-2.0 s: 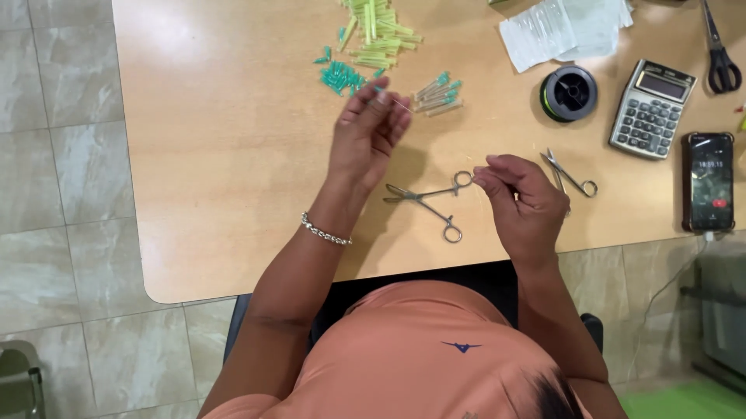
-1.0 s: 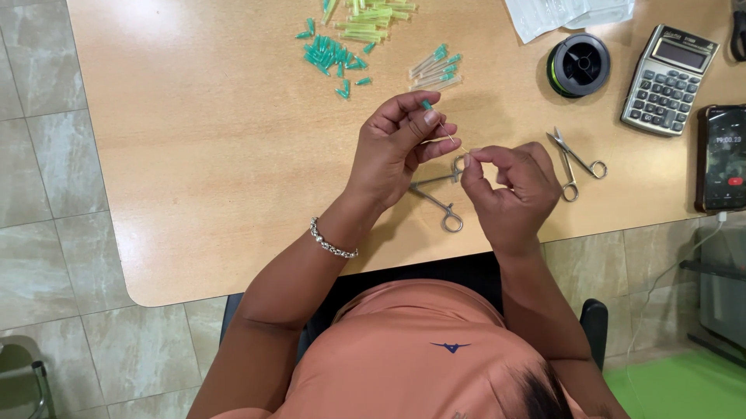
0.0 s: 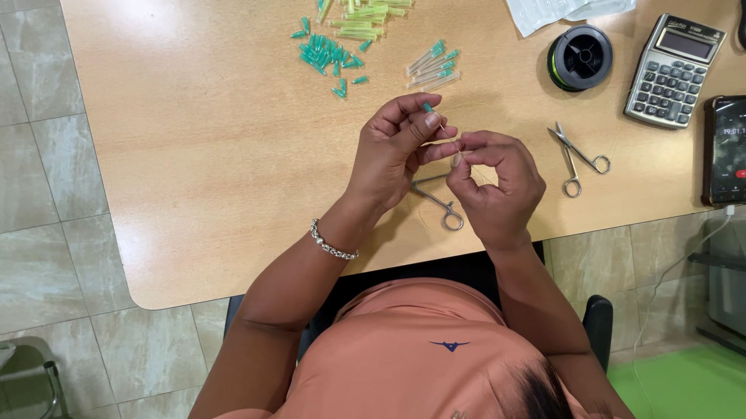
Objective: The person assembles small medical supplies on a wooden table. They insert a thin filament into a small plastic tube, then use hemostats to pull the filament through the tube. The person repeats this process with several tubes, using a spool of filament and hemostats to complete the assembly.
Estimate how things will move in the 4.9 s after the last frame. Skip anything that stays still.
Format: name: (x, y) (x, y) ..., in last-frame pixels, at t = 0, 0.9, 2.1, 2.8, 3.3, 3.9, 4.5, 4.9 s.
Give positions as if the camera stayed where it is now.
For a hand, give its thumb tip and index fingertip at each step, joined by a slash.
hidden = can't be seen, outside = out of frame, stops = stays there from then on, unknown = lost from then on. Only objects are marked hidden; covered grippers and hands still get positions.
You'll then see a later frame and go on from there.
teal plastic needle hub: (428, 108) (420, 103) (426, 107) (468, 115) (498, 121) (521, 139) (520, 132) (516, 133)
thin metal needle: (443, 128) (431, 123) hidden hidden (501, 151) (519, 170) stops
thin yellow-green filament: (459, 149) (454, 151) (457, 157) (484, 148) (512, 130) (545, 109) (524, 119) (589, 63)
left hand: (434, 116)/(436, 100) (427, 112)/(428, 96) (432, 113)/(426, 87) (484, 164)/(479, 107) (503, 131)/(496, 116) (525, 151)/(518, 134) (524, 141)/(519, 127) (519, 144)/(515, 130)
right hand: (463, 151)/(468, 160) (451, 154)/(467, 139) (467, 157)/(485, 148) (484, 147)/(491, 143) outside (555, 101)/(561, 106) (529, 114)/(526, 106) (598, 70)/(594, 67)

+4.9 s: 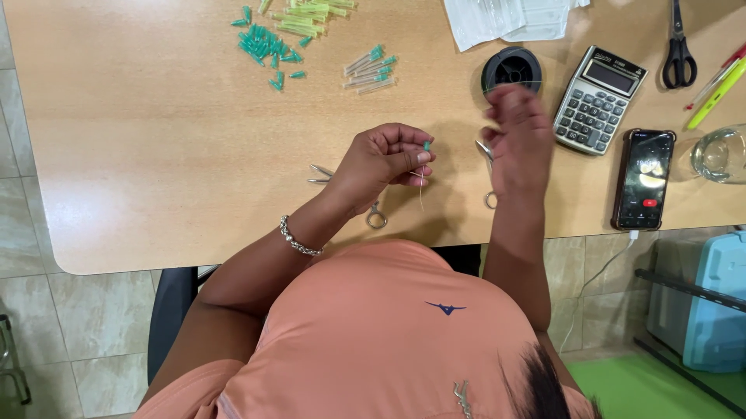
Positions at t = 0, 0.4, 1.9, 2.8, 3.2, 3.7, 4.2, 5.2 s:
teal plastic needle hub: (427, 145) (427, 149) (400, 127) (348, 91) (363, 88) (375, 100) stops
thin metal needle: (422, 179) (422, 181) hidden (373, 92) (385, 86) (396, 100) stops
steel hemostat: (346, 186) (346, 186) (346, 186) (370, 182) (397, 155) (387, 130) stops
thin yellow-green filament: (495, 88) (436, 134) (411, 144) (423, 60) (420, 53) (417, 45) (424, 39) (424, 41)
left hand: (427, 156)/(428, 142) (428, 157)/(428, 143) (401, 137)/(401, 123) (346, 91)/(339, 86) (358, 90)/(352, 84) (372, 101)/(367, 95) (374, 99)/(373, 92) (377, 99)/(382, 101)
right hand: (507, 95)/(502, 92) (446, 124)/(444, 123) (416, 161)/(421, 134) (403, 208)/(398, 182) (373, 219)/(393, 179) (371, 183)/(377, 172) (378, 179)/(384, 174) (381, 184)/(384, 179)

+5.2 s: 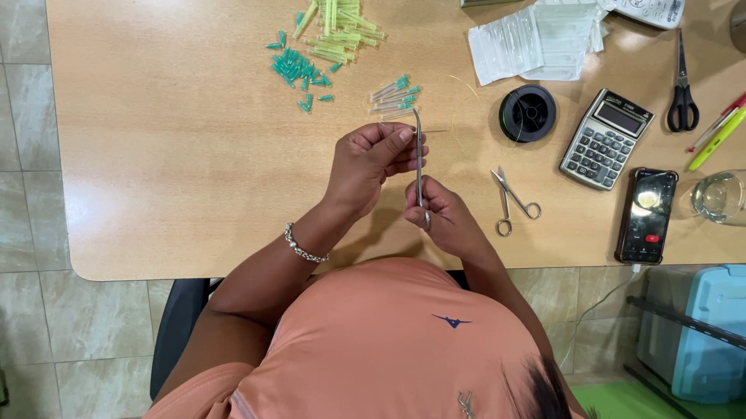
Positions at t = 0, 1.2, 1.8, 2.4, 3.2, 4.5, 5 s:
teal plastic needle hub: (411, 133) (441, 137) (421, 134) (439, 169) (461, 183) (127, 70) (307, 106)
thin metal needle: (432, 132) (459, 142) (439, 134) (456, 170) (472, 185) hidden hidden
steel hemostat: (418, 157) (448, 165) (410, 218) (432, 222) (454, 203) stops
thin yellow-green filament: (460, 81) (479, 145) (456, 137) (479, 172) (468, 184) (171, 73) hidden
left hand: (411, 131)/(414, 132) (442, 132)/(442, 137) (414, 132)/(417, 136) (431, 160)/(434, 172) (456, 178)/(452, 187) (122, 67)/(127, 76) (307, 108)/(313, 97)
right hand: (406, 209)/(407, 204) (421, 225)/(416, 207) (436, 245)/(432, 208) (437, 236)/(434, 205) (473, 181)/(476, 183) (718, 203)/(720, 208) (598, 153)/(601, 154)

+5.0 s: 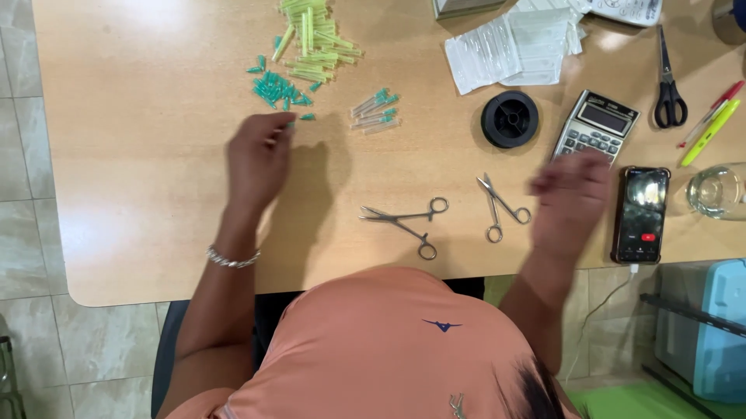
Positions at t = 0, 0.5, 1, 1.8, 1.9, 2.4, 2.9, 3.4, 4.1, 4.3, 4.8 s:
thin metal needle: hidden hidden hidden hidden (412, 186) (439, 181) stops
thin yellow-green filament: hidden hidden hidden hidden (416, 180) (444, 175) (447, 170) (449, 172) (468, 165) (458, 160) (465, 159)
left hand: (287, 128)/(293, 117) (424, 195)/(422, 189) (409, 214)/(402, 211) (411, 203)/(415, 197) (417, 191)/(417, 184) (434, 193)/(437, 187) (438, 195)/(442, 189) (441, 203)/(442, 193) (444, 208)/(446, 196) (443, 205)/(445, 193) (437, 202)/(438, 193)
right hand: (577, 155)/(581, 157) (429, 188)/(434, 181) (416, 223)/(426, 214) (429, 184)/(434, 170) (438, 181)/(441, 176) (447, 173)/(438, 172) (453, 169)/(449, 169) stops

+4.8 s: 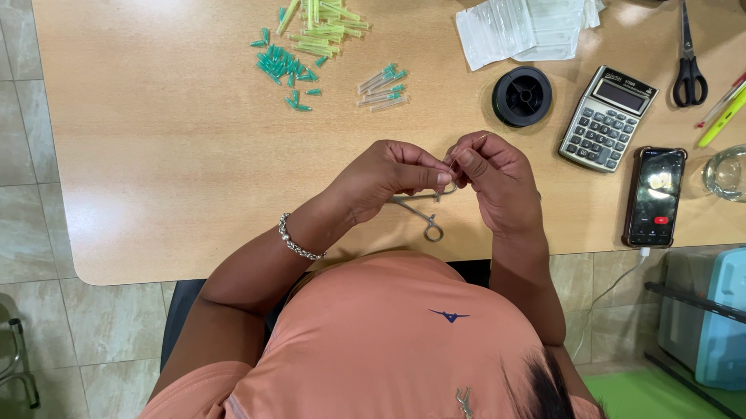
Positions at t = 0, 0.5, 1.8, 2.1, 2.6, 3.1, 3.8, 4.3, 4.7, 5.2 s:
thin metal needle: (452, 163) (452, 163) (401, 124) (404, 133) (431, 173) (449, 194) (444, 198) (446, 203) (445, 205) (444, 192)
steel hemostat: (402, 201) (402, 201) (419, 197) (418, 201) (450, 220) (445, 214) (433, 218) (442, 226) (440, 234) (442, 246)
thin yellow-green filament: (477, 139) (476, 138) hidden hidden hidden (467, 194) (462, 192) (465, 199) (464, 198) (473, 191)
left hand: (447, 182)/(448, 174) (444, 181)/(446, 173) (402, 132)/(402, 128) (403, 135)/(403, 130) (433, 180)/(435, 162) (439, 203)/(441, 193) (435, 201)/(439, 197) (436, 207)/(441, 202) (437, 207)/(440, 205) (438, 198)/(443, 191)
right hand: (460, 150)/(456, 151) (461, 148)/(457, 151) (439, 232)/(439, 201) (439, 232)/(443, 206) (425, 287)/(414, 242) (472, 280)/(414, 244) (458, 278)/(416, 257) (435, 264)/(419, 267) (455, 276)/(417, 265) (465, 291)/(406, 264)

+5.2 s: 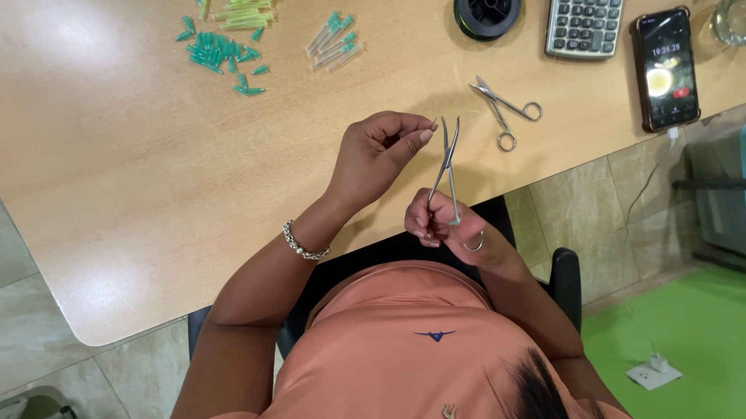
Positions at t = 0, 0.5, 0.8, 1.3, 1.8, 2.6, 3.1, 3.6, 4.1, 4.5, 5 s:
thin metal needle: (435, 125) (451, 144) (449, 146) (447, 141) (447, 142) (448, 141) (447, 143) (450, 144) (450, 146) (365, 81) (367, 75)
steel hemostat: (448, 162) (455, 155) (451, 155) (450, 153) (450, 155) (451, 155) (451, 157) (452, 158) (454, 161) (438, 170) (388, 158)
left hand: (429, 133)/(433, 124) (445, 152)/(447, 144) (441, 155)/(445, 143) (436, 151)/(443, 139) (437, 151)/(444, 141) (436, 153)/(443, 146) (436, 154)/(444, 144) (437, 155)/(446, 147) (435, 159)/(444, 148) (366, 88)/(368, 64) (370, 84)/(370, 76)
right hand: (492, 226)/(419, 222) (507, 216)/(429, 223) (500, 218)/(432, 225) (487, 213)/(441, 226) (494, 208)/(445, 229) (493, 208)/(443, 229) (485, 212)/(448, 232) (491, 208)/(445, 231) (498, 210)/(434, 228) (440, 230)/(455, 169) (431, 205)/(417, 134)

